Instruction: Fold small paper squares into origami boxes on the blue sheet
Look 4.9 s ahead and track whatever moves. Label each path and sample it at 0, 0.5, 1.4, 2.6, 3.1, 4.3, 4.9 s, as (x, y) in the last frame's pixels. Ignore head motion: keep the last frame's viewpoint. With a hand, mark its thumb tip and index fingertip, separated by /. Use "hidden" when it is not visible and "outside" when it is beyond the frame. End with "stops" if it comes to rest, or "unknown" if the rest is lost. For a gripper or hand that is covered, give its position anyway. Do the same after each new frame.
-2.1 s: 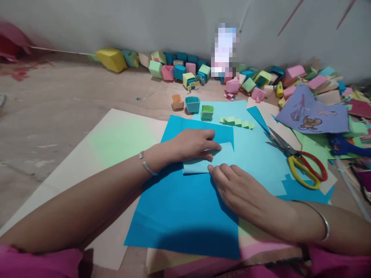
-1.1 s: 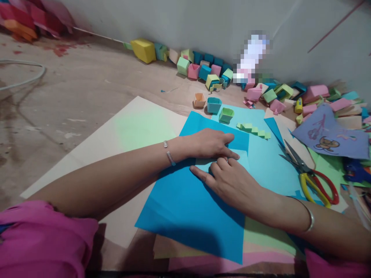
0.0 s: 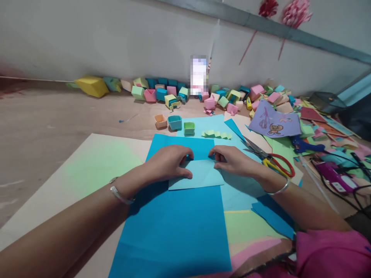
small light blue paper square: (198, 174) (196, 177) (201, 165) (198, 159) (202, 160) (201, 158) (197, 164)
left hand: (194, 177)/(191, 161) (192, 177)/(189, 163) (200, 159)/(183, 166) (206, 177)/(215, 169) (214, 179)/(222, 165) (207, 185)/(212, 166) (184, 202)/(190, 183)
right hand: (215, 166)/(212, 161) (217, 167)/(215, 165) (221, 141)/(218, 143) (215, 149)/(212, 149) (213, 147)/(211, 148) (212, 145)/(208, 144) (212, 146)/(209, 145)

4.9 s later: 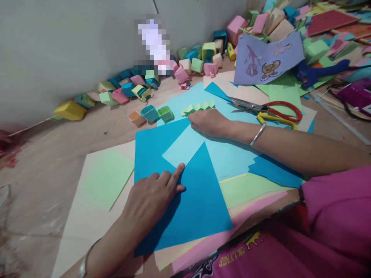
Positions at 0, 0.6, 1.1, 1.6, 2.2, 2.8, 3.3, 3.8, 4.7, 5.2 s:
small light blue paper square: (184, 147) (184, 147) (183, 143) (162, 139) (117, 163) (120, 173) (126, 170) (120, 165) (124, 172) (136, 182)
left hand: (179, 185)/(182, 166) (197, 176)/(194, 158) (167, 166)/(154, 155) (132, 141)/(132, 143) (100, 153)/(105, 154) (77, 157)/(85, 156) (51, 148)/(56, 133) (77, 147)/(87, 148) (90, 148)/(98, 152) (128, 153)/(136, 152)
right hand: (194, 123)/(193, 123) (195, 123)/(195, 123) (193, 117)/(195, 119) (193, 126)/(191, 126) (80, 140)/(95, 148) (101, 129)/(109, 139) (109, 116)/(116, 124) (107, 121)/(110, 124) (119, 113)/(120, 118) (124, 142)/(125, 149)

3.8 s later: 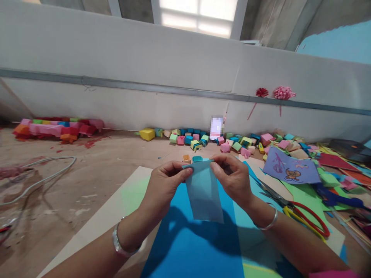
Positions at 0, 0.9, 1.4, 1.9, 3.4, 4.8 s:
small light blue paper square: (205, 191) (201, 196) (200, 208) (221, 174) (207, 176) (199, 199)
left hand: (195, 170)/(190, 170) (196, 173)/(191, 176) (205, 185)/(205, 186) (197, 179)/(194, 186) (190, 169)/(194, 179) (189, 190)/(188, 190)
right hand: (213, 165)/(212, 166) (216, 163)/(216, 165) (206, 177)/(205, 182) (230, 149)/(231, 152) (212, 169)/(213, 172) (199, 187)/(201, 187)

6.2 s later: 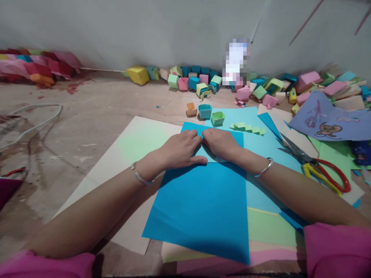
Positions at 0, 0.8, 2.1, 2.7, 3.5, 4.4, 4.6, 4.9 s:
small light blue paper square: (205, 154) (208, 148) (202, 130) (196, 129) (191, 122) (205, 113) (203, 113) (202, 118)
left hand: (207, 162)/(197, 149) (184, 145)/(175, 137) (172, 102)/(176, 103) (191, 126)/(190, 121) (187, 127)/(188, 119) (187, 113)/(185, 110) (187, 117)/(180, 121) (188, 116)/(178, 104)
right hand: (205, 139)/(206, 140) (206, 133)/(208, 136) (214, 128)/(217, 127) (217, 126)/(222, 127) (214, 124)/(214, 124) (222, 112)/(226, 116) (224, 107)/(227, 114) (223, 110)/(231, 115)

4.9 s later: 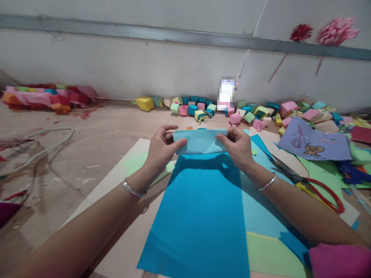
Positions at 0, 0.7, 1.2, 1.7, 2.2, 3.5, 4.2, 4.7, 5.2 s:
small light blue paper square: (200, 142) (200, 145) (202, 164) (203, 169) (203, 169) (208, 169) (209, 169) (206, 170) (209, 170)
left hand: (188, 141)/(180, 130) (182, 137)/(182, 138) (188, 155)/(187, 156) (186, 162)/(188, 162) (186, 161)/(191, 162) (206, 174)/(192, 168) (201, 176)/(204, 165) stops
right hand: (218, 135)/(225, 139) (220, 136)/(218, 133) (221, 153)/(218, 155) (222, 156)/(218, 158) (222, 157)/(218, 161) (221, 157)/(218, 160) (222, 158)/(217, 159) (215, 176)/(210, 182) (227, 181)/(218, 185)

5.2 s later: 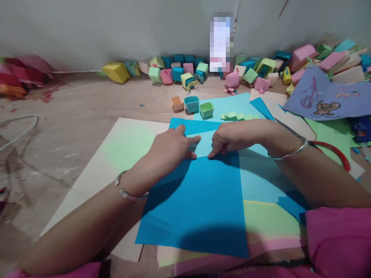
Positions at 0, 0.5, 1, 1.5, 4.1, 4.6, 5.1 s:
small light blue paper square: (201, 145) (201, 146) (202, 145) (201, 147) (224, 139) (192, 176) (205, 160)
left hand: (193, 154)/(197, 141) (193, 154)/(197, 142) (193, 154)/(198, 141) (198, 154)/(195, 140) (187, 140)/(178, 139) (176, 146)/(185, 155) (174, 133)/(191, 140)
right hand: (221, 155)/(212, 160) (214, 150)/(215, 145) (215, 150)/(218, 147) (207, 155)/(212, 149) unknown

